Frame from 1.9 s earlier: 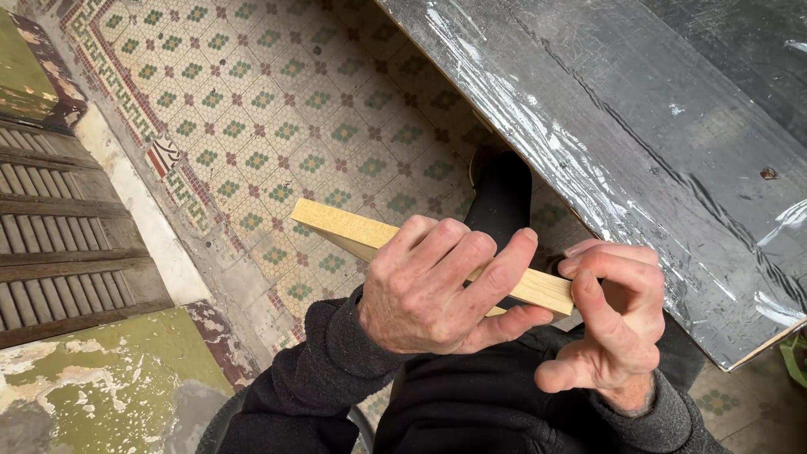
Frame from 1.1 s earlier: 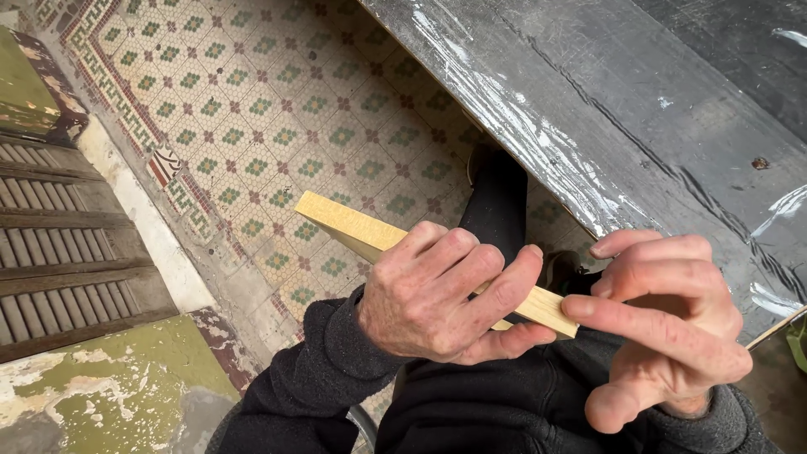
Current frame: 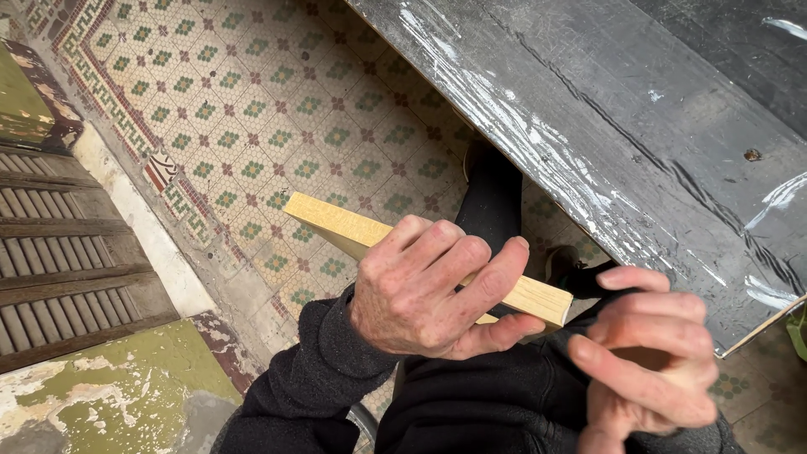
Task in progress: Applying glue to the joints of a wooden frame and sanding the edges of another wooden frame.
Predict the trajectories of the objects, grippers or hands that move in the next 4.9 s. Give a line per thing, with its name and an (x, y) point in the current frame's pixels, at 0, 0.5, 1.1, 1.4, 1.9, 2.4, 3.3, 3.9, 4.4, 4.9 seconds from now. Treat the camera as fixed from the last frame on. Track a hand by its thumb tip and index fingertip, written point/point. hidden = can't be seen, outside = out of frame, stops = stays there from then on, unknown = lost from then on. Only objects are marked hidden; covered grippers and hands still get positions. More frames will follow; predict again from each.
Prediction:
thin rectangular wooden frame: (425, 261) (431, 260) (428, 265) (430, 265) (429, 268) (426, 267) (435, 259) (411, 256) (404, 247) (408, 248)
left hand: (545, 317)/(518, 243) (540, 319)/(524, 248) (543, 329)/(520, 255) (543, 331)/(520, 253) (543, 331)/(519, 257) (537, 330)/(519, 260) (281, 220)/(263, 181) (585, 323)/(565, 237) stops
right hand: outside/(588, 347) outside/(577, 325) outside/(581, 304) outside/(594, 292) (590, 400)/(599, 287) (628, 406)/(673, 340) (571, 336)/(719, 298) (603, 372)/(760, 285) (634, 450)/(725, 311) outside/(651, 304)

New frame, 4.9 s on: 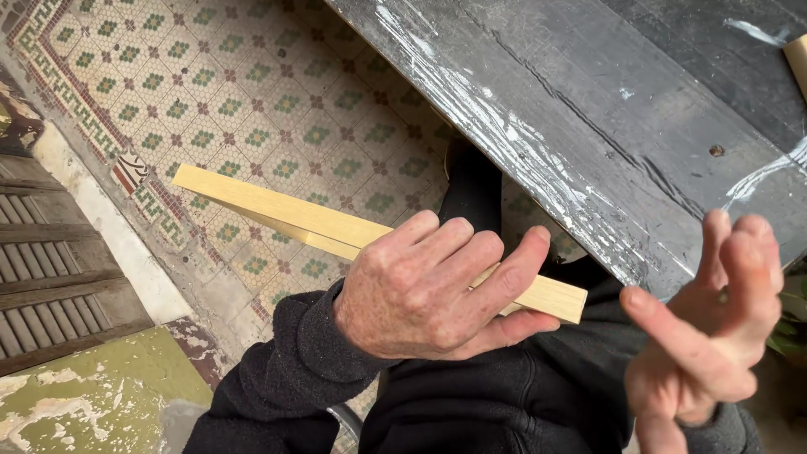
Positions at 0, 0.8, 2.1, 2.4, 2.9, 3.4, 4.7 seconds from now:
thin rectangular wooden frame: (378, 245) (379, 245) (421, 238) (399, 243) (414, 249) (392, 274) (393, 267)
left hand: (555, 317)/(538, 229) (554, 322)/(540, 237) (293, 186)/(324, 140) (255, 204)/(298, 163) (507, 318)/(487, 223) (524, 329)/(512, 246) (518, 317)/(519, 237)
right hand: outside/(627, 293) outside/(605, 321) (595, 373)/(699, 241) (522, 314)/(633, 259) (517, 311)/(590, 277) (537, 348)/(554, 291) (569, 420)/(553, 301)

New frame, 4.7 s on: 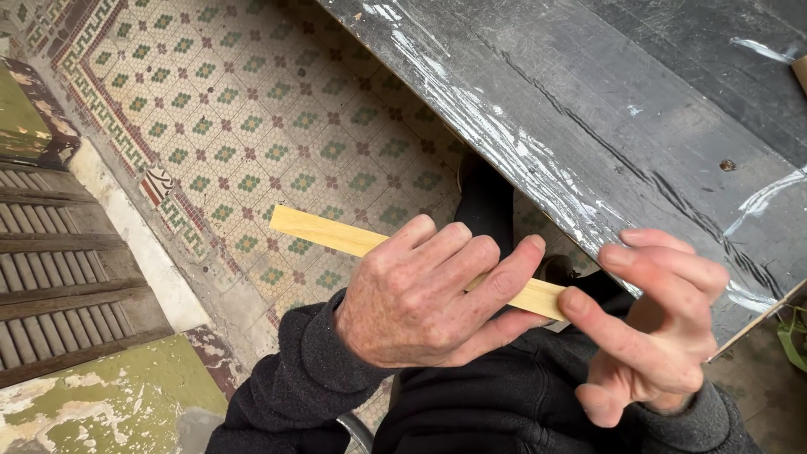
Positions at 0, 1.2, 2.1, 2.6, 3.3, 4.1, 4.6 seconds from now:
thin rectangular wooden frame: (419, 262) (427, 266) (429, 266) (431, 262) (620, 132) (670, 140) (670, 140)
left hand: (536, 312)/(538, 236) (545, 324)/(544, 244) (548, 321)/(547, 244) (550, 318)/(556, 242) (800, 54)/(750, 44) outside outside
right hand: (585, 409)/(569, 299) (771, 447)/(638, 307) (641, 421)/(594, 292) (645, 420)/(591, 303) outside outside outside

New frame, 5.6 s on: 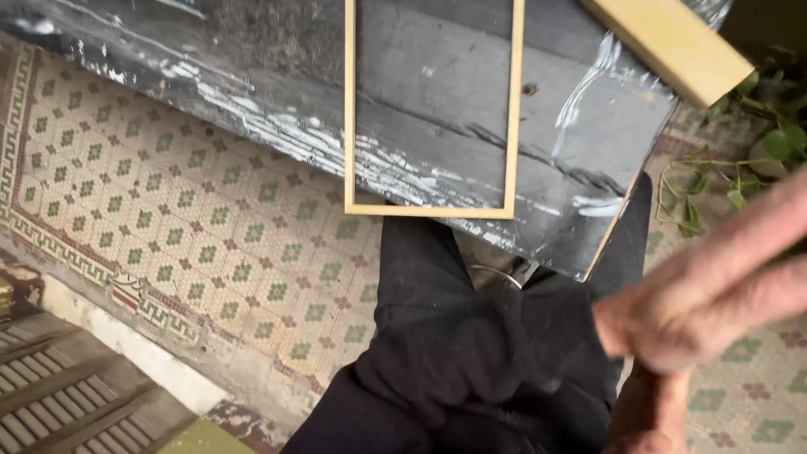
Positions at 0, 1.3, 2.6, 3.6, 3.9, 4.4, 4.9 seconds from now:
thin rectangular wooden frame: (432, 95) (405, 130) (403, 128) (406, 131) stops
yellow sanding block: (668, 38) (592, 128) (495, 220) (486, 196) (490, 211) (482, 185) (507, 175)
left hand: (757, 307)/(771, 244) (462, 253)/(451, 235) (456, 213)/(441, 209) (461, 217)/(445, 211) stops

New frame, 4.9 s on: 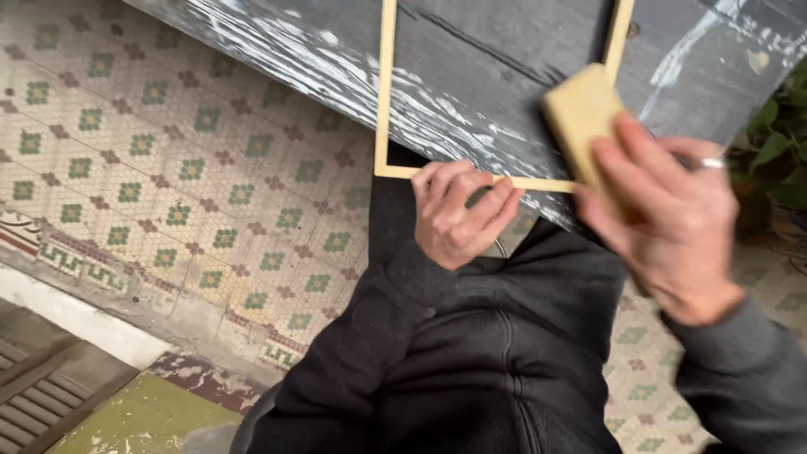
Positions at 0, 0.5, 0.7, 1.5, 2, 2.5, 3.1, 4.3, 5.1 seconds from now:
thin rectangular wooden frame: (499, 73) (501, 71) (491, 70) (493, 70) (490, 71) (483, 72) (491, 70) (500, 74) (500, 78)
yellow sanding block: (605, 154) (621, 167) (598, 199) (599, 194) (585, 203) (565, 193) (581, 208) (620, 165) (619, 184)
right hand: (574, 215)/(586, 169) (578, 220)/(587, 173) (590, 228)/(596, 183) (586, 226)/(592, 181) (585, 225)/(599, 180) (580, 228)/(591, 189) (588, 229)/(594, 189) (587, 222)/(597, 183) (590, 223)/(599, 178)

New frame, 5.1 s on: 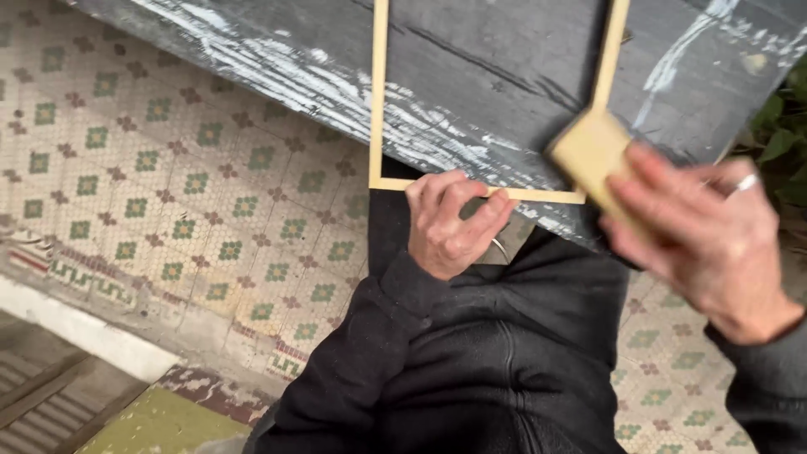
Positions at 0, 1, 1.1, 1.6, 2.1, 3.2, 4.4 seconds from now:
yellow sanding block: (618, 183) (563, 198) (609, 203) (565, 211) (577, 168) (572, 185) (563, 219)
right hand: (591, 224)/(597, 177) (577, 237)/(586, 196) (594, 235)/(601, 191) (587, 242)/(590, 201) (584, 231)/(586, 189) (584, 244)/(589, 195) (578, 245)/(584, 197)

